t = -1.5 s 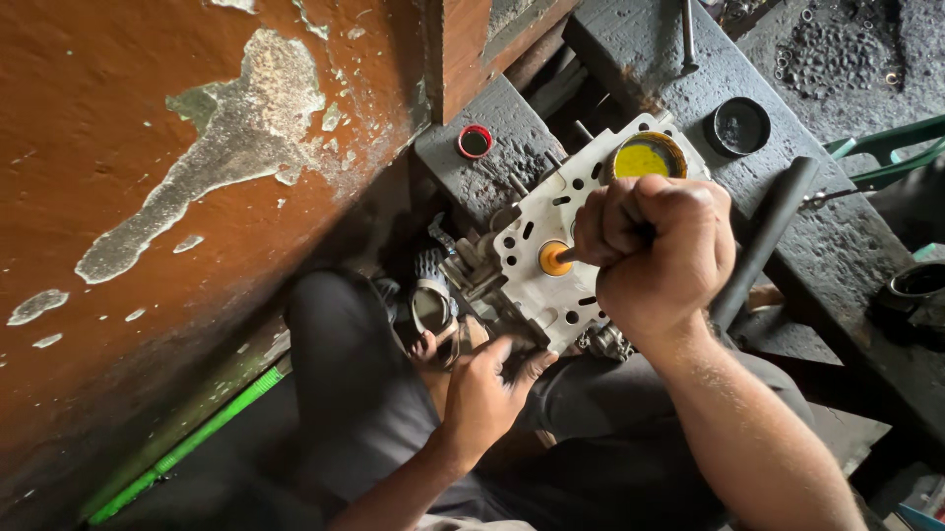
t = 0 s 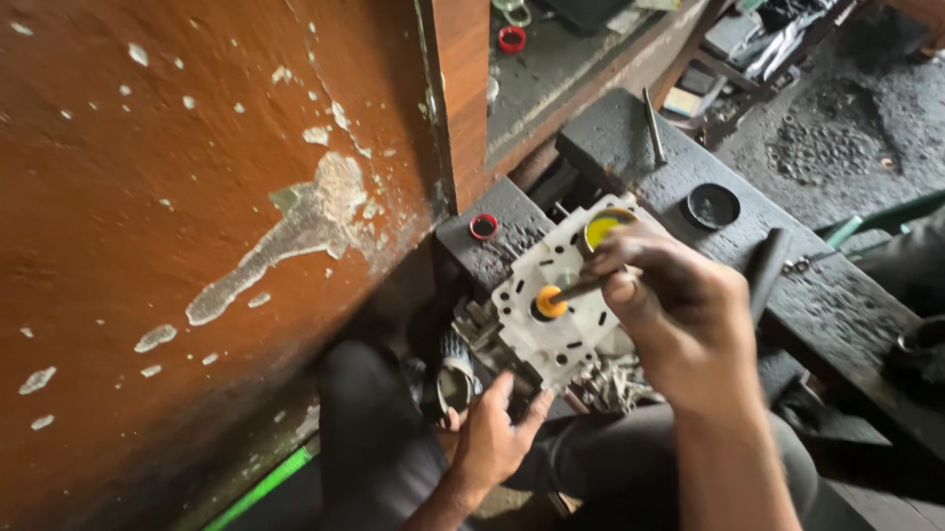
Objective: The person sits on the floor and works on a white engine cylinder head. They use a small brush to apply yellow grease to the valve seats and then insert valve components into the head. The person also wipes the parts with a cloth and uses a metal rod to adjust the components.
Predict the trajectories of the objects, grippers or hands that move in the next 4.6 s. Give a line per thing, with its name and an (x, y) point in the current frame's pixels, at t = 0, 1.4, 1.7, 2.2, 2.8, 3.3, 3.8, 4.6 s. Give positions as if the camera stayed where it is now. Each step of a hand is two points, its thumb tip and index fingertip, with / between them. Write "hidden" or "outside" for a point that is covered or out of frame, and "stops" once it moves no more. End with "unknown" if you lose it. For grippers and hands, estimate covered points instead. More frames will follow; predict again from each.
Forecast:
valve lapping stick with orange suction cup: (585, 286) (555, 278) (568, 298) (562, 298) (554, 299) hidden hidden hidden
left hand: (549, 394)/(530, 381) (538, 400)/(525, 395) (498, 312)/(489, 299) (639, 249)/(616, 158) (675, 301)/(598, 170) (581, 191)/(575, 167) (615, 229)/(580, 147) (566, 210)/(554, 150)
right hand: (598, 277)/(590, 264) (578, 243)/(559, 242) (589, 288)/(588, 277) (655, 199)/(622, 194) (655, 220)/(650, 191) (592, 251)/(582, 208) (603, 289)/(592, 247) (592, 305)/(598, 257)

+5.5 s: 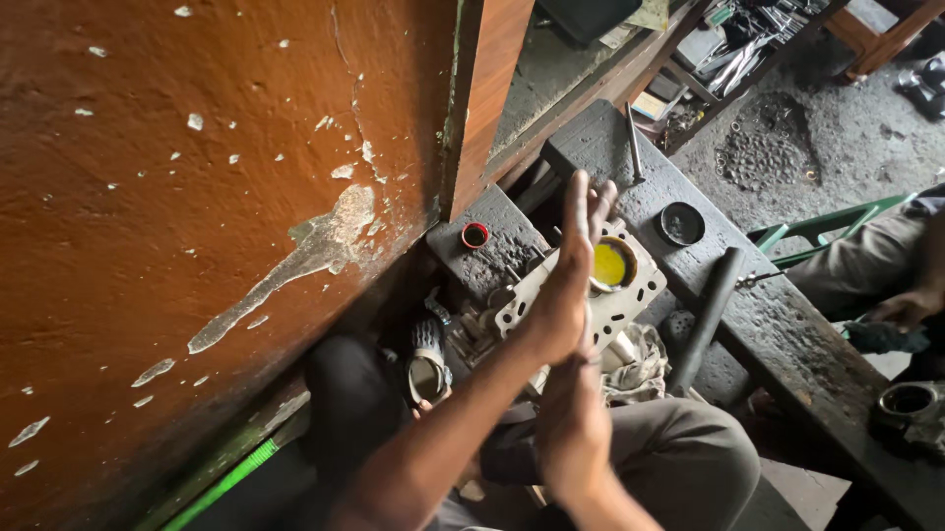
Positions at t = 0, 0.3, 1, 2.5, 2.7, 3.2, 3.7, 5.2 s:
valve lapping stick with orange suction cup: hidden (576, 333) (559, 325) (589, 336) (591, 339) (598, 339) (605, 337) (619, 340)
left hand: (609, 316)/(594, 221) (671, 517)/(661, 424) (449, 375)/(437, 347) (459, 269)/(468, 232) (461, 269)/(471, 229) (498, 358)/(517, 321) (517, 368)/(519, 340) (526, 379)/(524, 341)
right hand: (602, 341)/(587, 292) (701, 225)/(669, 185) (622, 283)/(631, 328) (604, 337)/(618, 303) (599, 338)/(617, 307) (603, 328)/(632, 299) (627, 328)/(641, 309) (619, 338)/(644, 316)

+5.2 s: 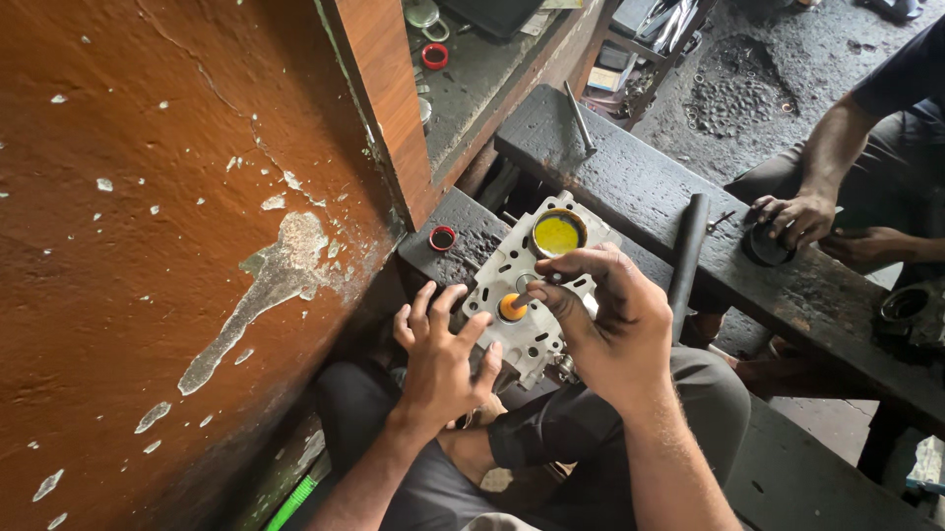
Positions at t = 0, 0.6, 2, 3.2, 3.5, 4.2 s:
valve lapping stick with orange suction cup: (537, 292) (530, 291) (517, 301) (512, 308) (519, 298) (534, 278)
left hand: (495, 353)/(486, 318) (502, 373)/(484, 316) (591, 359)/(586, 346) (550, 284)/(525, 197) (503, 212)/(509, 145) (606, 465)/(559, 381)
right hand: (539, 290)/(555, 265) (532, 288)/(548, 261) (533, 305)/(522, 276) (604, 195)/(573, 174) (562, 237)/(543, 208) (657, 169)/(596, 152)

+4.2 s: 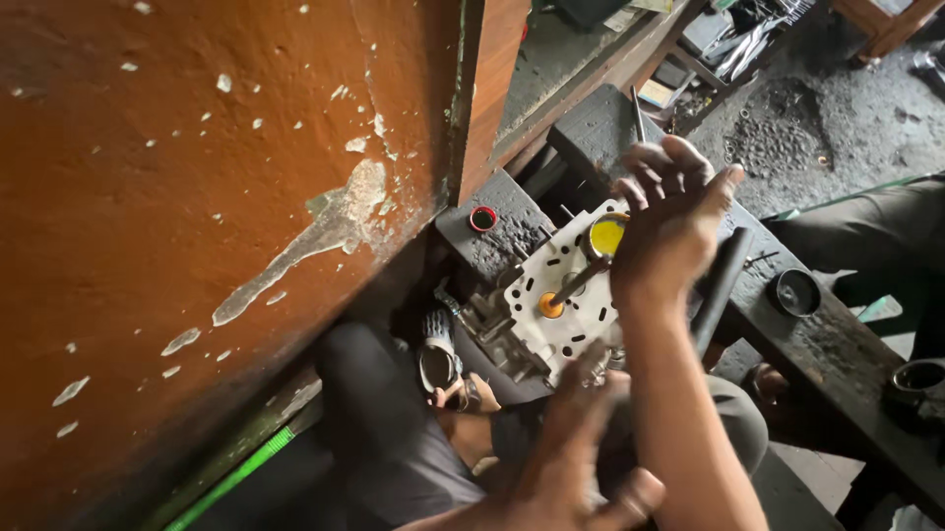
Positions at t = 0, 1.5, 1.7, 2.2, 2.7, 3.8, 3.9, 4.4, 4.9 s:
valve lapping stick with orange suction cup: (580, 280) (561, 303) (563, 303) (567, 302) (571, 298) (617, 301) (617, 299) (603, 297) (584, 305)
left hand: (639, 477)/(603, 386) (671, 352)/(633, 235) (650, 227)/(632, 132) (668, 361)/(617, 253) (465, 409)/(445, 375) (564, 401)/(536, 334) (561, 401)/(535, 336) (539, 406)/(539, 345) (536, 371)/(525, 304)
right hand: (733, 192)/(670, 164) (643, 207)/(605, 196) (634, 264)/(606, 237) (664, 208)/(652, 175) (637, 219)/(630, 263) (751, 254)/(662, 263) (743, 253)/(657, 266) (600, 316)/(603, 261) (582, 320)/(580, 273)

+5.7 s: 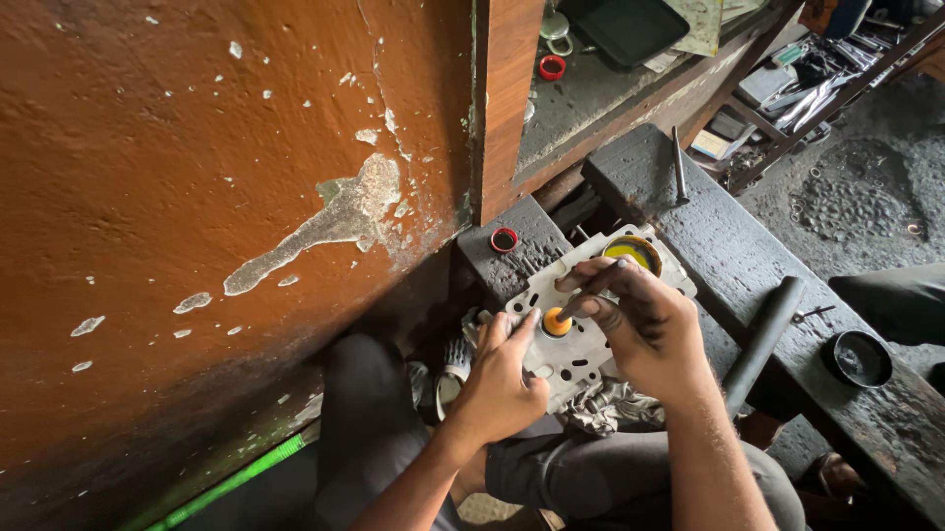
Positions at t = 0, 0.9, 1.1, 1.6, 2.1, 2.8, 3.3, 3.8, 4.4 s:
valve lapping stick with orange suction cup: (583, 296) (589, 300) (586, 299) (580, 297) (591, 300) (594, 305) (604, 306) (600, 299) (591, 300)
left hand: (532, 378)/(530, 308) (533, 379)/(531, 307) (533, 385)/(534, 304) (518, 376)/(535, 308) (528, 370)/(536, 303) (546, 370)/(535, 302) (547, 371)/(540, 303) (537, 408)/(552, 353) (660, 410)/(663, 387)
right hand: (583, 303)/(579, 284) (620, 293)/(622, 261) (604, 293)/(606, 275) (568, 314)/(587, 242) (584, 306)/(586, 277) (620, 318)/(603, 281) (635, 312)/(638, 306) (578, 308)/(587, 267) (571, 335)/(592, 277)

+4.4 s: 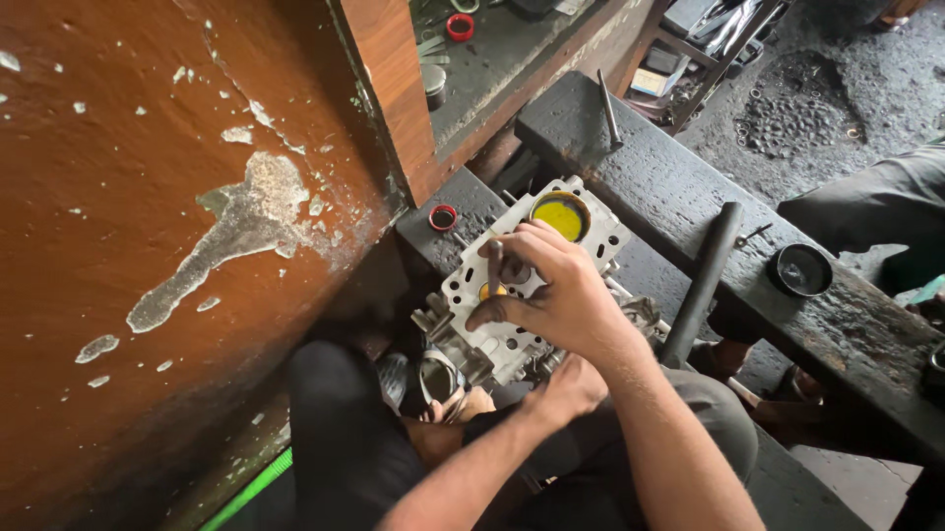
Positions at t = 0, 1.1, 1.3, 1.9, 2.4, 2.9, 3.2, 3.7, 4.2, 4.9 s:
valve lapping stick with orange suction cup: (495, 271) (496, 270) (481, 270) (476, 288) (477, 283) (478, 279) (478, 279) (478, 280) (446, 272) (479, 272)
left hand: (615, 363)/(616, 339) (552, 383)/(586, 366) (526, 400)/(554, 371) (491, 452)/(503, 428) (497, 175)/(480, 87) (591, 376)/(510, 197) (492, 216)/(478, 126) (527, 280)/(511, 177) (547, 366)/(487, 241) (336, 272)/(331, 249)
right hand: (482, 311)/(491, 248) (504, 285)/(485, 228) (473, 290)/(477, 227) (530, 186)/(525, 244) (549, 170)/(526, 157) (597, 163)/(595, 146) (504, 241)/(519, 191) (561, 205)/(581, 168) (507, 207)/(530, 124) (529, 206)/(528, 255)

